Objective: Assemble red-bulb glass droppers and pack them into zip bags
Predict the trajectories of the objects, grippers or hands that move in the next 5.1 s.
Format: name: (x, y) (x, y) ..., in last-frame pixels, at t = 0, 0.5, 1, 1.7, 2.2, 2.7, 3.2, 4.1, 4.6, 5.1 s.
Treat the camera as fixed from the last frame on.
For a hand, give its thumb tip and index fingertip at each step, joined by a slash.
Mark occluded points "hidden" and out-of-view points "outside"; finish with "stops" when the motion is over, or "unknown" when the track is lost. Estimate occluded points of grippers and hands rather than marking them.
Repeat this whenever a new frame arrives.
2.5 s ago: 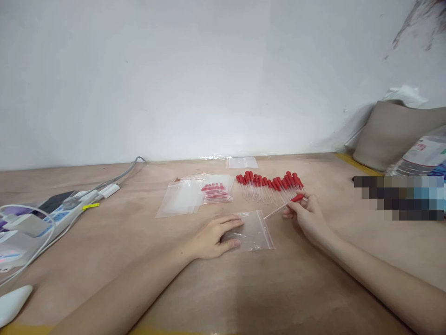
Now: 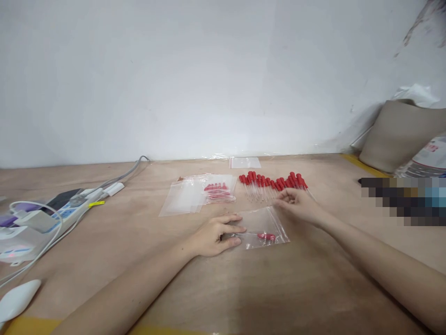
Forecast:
red-bulb glass dropper: hidden hidden (295, 199) (272, 220) (255, 231) (254, 234) (253, 234) (254, 231) stops
red-bulb glass dropper: hidden hidden hidden hidden hidden (268, 184) (259, 179) (274, 212) (301, 206) (268, 222)
left hand: (240, 242)/(248, 230) (239, 241)/(247, 230) (240, 241)/(247, 228) (241, 241)/(247, 217) (241, 242)/(248, 221) (239, 236)/(237, 234) (239, 239)/(244, 226) (241, 242)/(245, 215) stops
right hand: (274, 202)/(278, 203) (262, 183)/(263, 178) (295, 191)/(298, 195) (282, 224)/(280, 218) (274, 231)/(267, 226) (262, 180)/(263, 179) (256, 170)/(259, 169) (291, 205)/(293, 208) (315, 191)/(319, 197) (283, 219)/(286, 217)

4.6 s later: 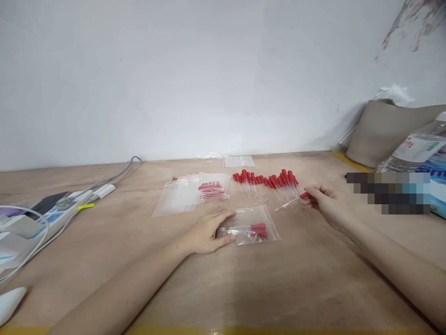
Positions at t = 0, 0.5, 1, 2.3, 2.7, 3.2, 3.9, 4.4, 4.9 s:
red-bulb glass dropper: (292, 202) (261, 219) (248, 222) (247, 224) (247, 223) stops
red-bulb glass dropper: hidden hidden hidden (273, 204) (256, 219) (247, 219) (243, 217) stops
red-bulb glass dropper: hidden hidden hidden hidden hidden hidden hidden (246, 178) (277, 181)
left hand: (234, 238)/(238, 213) (234, 238)/(238, 212) (235, 238)/(240, 214) (234, 235)/(241, 216) (235, 235)/(241, 212) (235, 236)/(242, 216) (234, 235)/(241, 215) (234, 236)/(240, 221) (233, 236)/(241, 217)
right hand: (304, 187)/(308, 192) (275, 215)/(277, 213) (271, 203)/(269, 201) (282, 194)/(289, 194) (266, 216)/(268, 214) (268, 218)/(261, 208) (269, 218)/(264, 207) (242, 174)/(244, 172) (277, 170)/(281, 168)

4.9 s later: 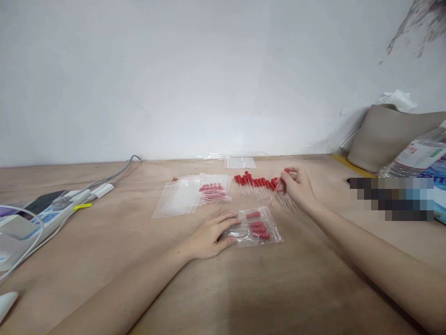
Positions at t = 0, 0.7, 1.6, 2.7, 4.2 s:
clear zip bag: (252, 227) (252, 227) (250, 225) (309, 184) (314, 190)
clear zip bag: hidden (170, 200) (170, 200) (175, 196) (249, 230)
red-bulb glass dropper: (280, 183) (260, 216) (246, 220) hidden hidden
left hand: (235, 239)/(243, 220) (236, 240)/(243, 219) (236, 239)/(244, 221) (184, 197)/(175, 193) (237, 244)/(249, 232)
right hand: (280, 172)/(284, 171) (264, 217)/(269, 214) (260, 213)/(264, 211) (319, 178)/(319, 178) (288, 191)/(294, 194)

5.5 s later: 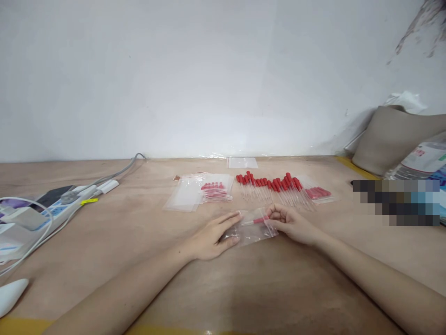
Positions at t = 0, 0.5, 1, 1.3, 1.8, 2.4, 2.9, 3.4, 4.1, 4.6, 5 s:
red-bulb glass dropper: (251, 222) (248, 232) (248, 236) (249, 238) (249, 237) (249, 236) (250, 238) (251, 239) (250, 237) stops
red-bulb glass dropper: hidden hidden (296, 180) (293, 193) (267, 218) (249, 229) stops
red-bulb glass dropper: hidden hidden hidden hidden hidden hidden (288, 187) (289, 184) (258, 224) (247, 224) (246, 226)
left hand: (237, 240)/(245, 217) (237, 241)/(238, 232) (234, 239)/(236, 234) (236, 240)/(231, 236) (236, 240)/(241, 220) (237, 240)/(242, 220) (237, 240)/(232, 233) (237, 243)/(241, 228) (238, 243)/(242, 219) (237, 242)/(243, 220) (236, 243)/(234, 232)
right hand: (267, 222)/(269, 219) (276, 208)/(274, 210) (290, 171)/(292, 173) (298, 179)/(299, 179) (281, 208)/(285, 209) (262, 228)/(263, 232) (280, 181)/(280, 182) (284, 174)/(286, 173) (271, 222)/(273, 220) (263, 222)/(263, 218) (282, 180)/(282, 179)

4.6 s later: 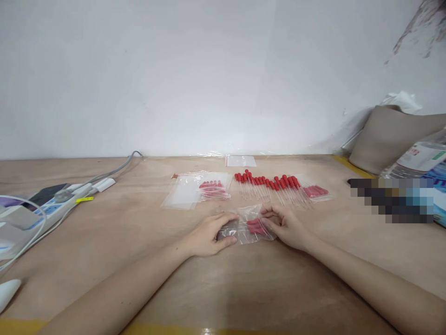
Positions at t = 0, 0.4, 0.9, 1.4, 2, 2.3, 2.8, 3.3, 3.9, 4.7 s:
red-bulb glass dropper: hidden (288, 184) (292, 179) (274, 209) (253, 219) (245, 218) (242, 218) (244, 220) (244, 220) (242, 217)
red-bulb glass dropper: hidden hidden hidden hidden hidden hidden (290, 185) (297, 179) (275, 206) (272, 210)
left hand: (235, 240)/(241, 218) (234, 242)/(232, 231) (234, 238)/(241, 225) (235, 237)/(243, 224) (235, 238)/(241, 215) (235, 239)/(242, 215) (236, 240)/(239, 223) (234, 233)/(238, 226) (235, 236)/(242, 221) (235, 235)/(242, 222)
right hand: (262, 220)/(261, 216) (280, 178)/(280, 178) (289, 169)/(291, 167) (285, 198)/(290, 199) (261, 218)/(262, 216) (255, 213)/(253, 216) (283, 178)/(283, 174) (293, 168)/(294, 168) (285, 192)/(288, 195) (285, 196)/(288, 200)

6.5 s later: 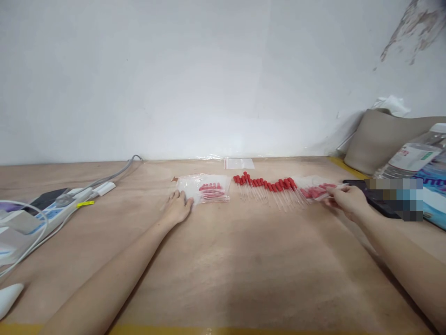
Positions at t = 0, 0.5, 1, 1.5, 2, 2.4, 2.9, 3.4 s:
clear zip bag: (307, 191) (324, 192) stops
clear zip bag: (180, 194) (205, 184) (251, 232) (252, 230) (252, 228) (251, 228) (255, 229) (255, 227)
red-bulb glass dropper: hidden (293, 187) (296, 180) (280, 207) (260, 217) (255, 224) (251, 236) (250, 233)
left hand: (191, 200)/(187, 197) (203, 188)/(208, 177) (239, 245)/(249, 230) (239, 245)/(249, 229) (240, 244)/(248, 218) (236, 239)/(242, 219) (233, 236)/(244, 232) (235, 240)/(243, 229)

